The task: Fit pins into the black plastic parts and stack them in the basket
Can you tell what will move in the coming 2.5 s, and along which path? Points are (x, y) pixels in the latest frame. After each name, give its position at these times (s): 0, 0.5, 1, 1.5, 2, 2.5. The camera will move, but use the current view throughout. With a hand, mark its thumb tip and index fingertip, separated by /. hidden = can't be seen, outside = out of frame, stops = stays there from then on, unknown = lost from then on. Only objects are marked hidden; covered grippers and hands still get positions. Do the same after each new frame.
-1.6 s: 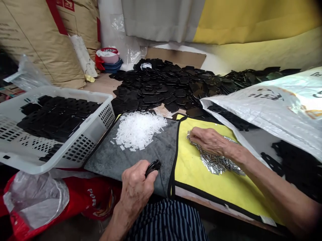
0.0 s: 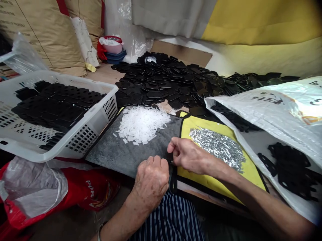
black plastic cover plate: (170, 171) (166, 173) (153, 159) (150, 174) (138, 184) (143, 180)
black perforated plastic plate: (161, 162) (157, 160) (154, 157) (151, 171) (138, 179) (143, 177)
small metal pin: hidden hidden hidden (204, 141) (151, 169) (151, 168)
left hand: (157, 169)/(163, 172) (155, 164)/(161, 171) (157, 161)/(154, 155) (157, 169)/(145, 149) (142, 178)/(137, 157) (147, 181)/(137, 160)
right hand: (178, 163)/(169, 154) (172, 169)/(160, 160) (200, 139)/(199, 142) (203, 142)/(204, 147) (152, 169)/(156, 175) (157, 168)/(160, 178)

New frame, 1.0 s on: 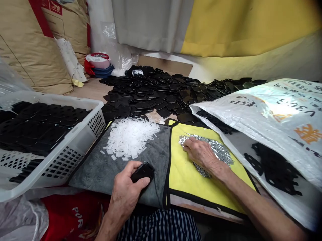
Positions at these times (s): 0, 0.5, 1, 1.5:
black plastic cover plate: (143, 175) (139, 194) (126, 208) (131, 203)
black perforated plastic plate: (143, 173) (140, 190) (126, 203) (131, 199)
small metal pin: hidden (192, 150) (139, 189) (139, 187)
left hand: (147, 177)/(143, 170) (145, 188)/(134, 165) (129, 201)/(125, 175) (135, 203)/(125, 179)
right hand: (189, 147)/(188, 150) (191, 151)/(193, 155) (140, 189)/(145, 195) (145, 187)/(149, 198)

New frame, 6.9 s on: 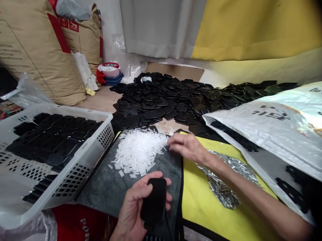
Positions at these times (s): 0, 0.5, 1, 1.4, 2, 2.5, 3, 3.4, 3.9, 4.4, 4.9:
black plastic cover plate: (154, 202) (139, 181) (139, 187) (145, 198) (150, 215) (166, 216) (170, 223) outside (190, 225) (180, 218) (160, 222)
black perforated plastic plate: hidden hidden hidden hidden hidden hidden hidden outside (271, 203) (216, 210) (159, 216)
small white plastic insert: hidden hidden hidden hidden (175, 210) (170, 193) (172, 199) hidden hidden hidden hidden
left hand: (153, 184)/(161, 174) (117, 171)/(139, 162) (134, 179)/(130, 171) (153, 200)/(148, 181) (156, 209)/(154, 202) (180, 218)/(173, 209) (183, 236)/(180, 219) outside (196, 218)/(199, 217) (163, 188)/(191, 204) (164, 203)/(166, 198)
right hand: (172, 144)/(172, 143) (167, 133)/(164, 133) (158, 135)/(161, 132) (183, 148)/(180, 152) (180, 210)/(174, 211) (179, 192)/(181, 192) (178, 202)/(181, 199) outside unknown

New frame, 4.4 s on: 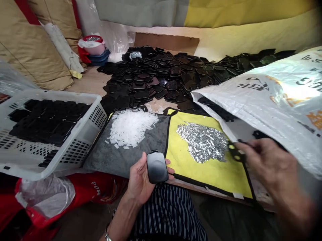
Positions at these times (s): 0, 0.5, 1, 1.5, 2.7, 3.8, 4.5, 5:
black plastic cover plate: (157, 167) (144, 171) (144, 172) (144, 174) (148, 168) (152, 160) (150, 163) (144, 160)
black perforated plastic plate: (174, 155) (135, 162) (137, 164) (138, 167) (147, 161) (146, 155) (144, 157) (140, 154)
small metal pin: hidden hidden hidden hidden (180, 139) (152, 151) hidden hidden
left hand: (146, 151)/(166, 159) (147, 160)/(149, 157) (146, 161)/(150, 159) (148, 160)/(154, 164) (155, 164)/(154, 165) (145, 158)/(148, 161) (145, 157)/(146, 160) (148, 156)/(147, 155)

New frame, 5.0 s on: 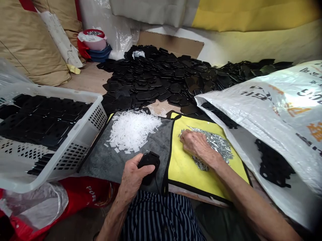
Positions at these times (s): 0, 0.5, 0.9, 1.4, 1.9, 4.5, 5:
black plastic cover plate: (148, 167) (137, 174) (140, 173) (149, 172) (149, 176) (52, 148) (51, 150)
black perforated plastic plate: (149, 165) (137, 171) (140, 170) (149, 169) (149, 172) (51, 147) (50, 149)
small metal pin: hidden hidden (184, 138) (156, 156) (153, 160) hidden hidden
left hand: (154, 164)/(152, 162) (143, 173)/(134, 153) (143, 171)/(138, 152) (150, 168)/(147, 152) (149, 174)/(140, 155) (25, 154)/(41, 154) (26, 152)/(42, 149)
right hand: (186, 140)/(184, 141) (183, 138)/(185, 141) (184, 142)/(182, 140) (159, 155)/(159, 157) (156, 161)/(156, 161) (61, 143)/(66, 145) (57, 141)/(62, 146)

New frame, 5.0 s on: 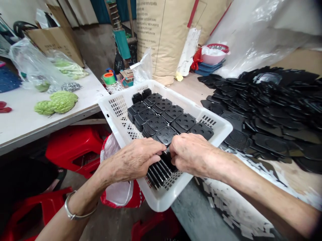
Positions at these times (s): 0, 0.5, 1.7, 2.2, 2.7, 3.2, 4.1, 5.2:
black plastic cover plate: (167, 159) (166, 160) (182, 152) stops
black perforated plastic plate: (167, 157) (166, 158) (182, 151) stops
left hand: (160, 156)/(166, 157) (163, 158)/(160, 164) unknown
right hand: (180, 158)/(176, 162) (177, 160)/(175, 162) (189, 157)/(185, 156) unknown

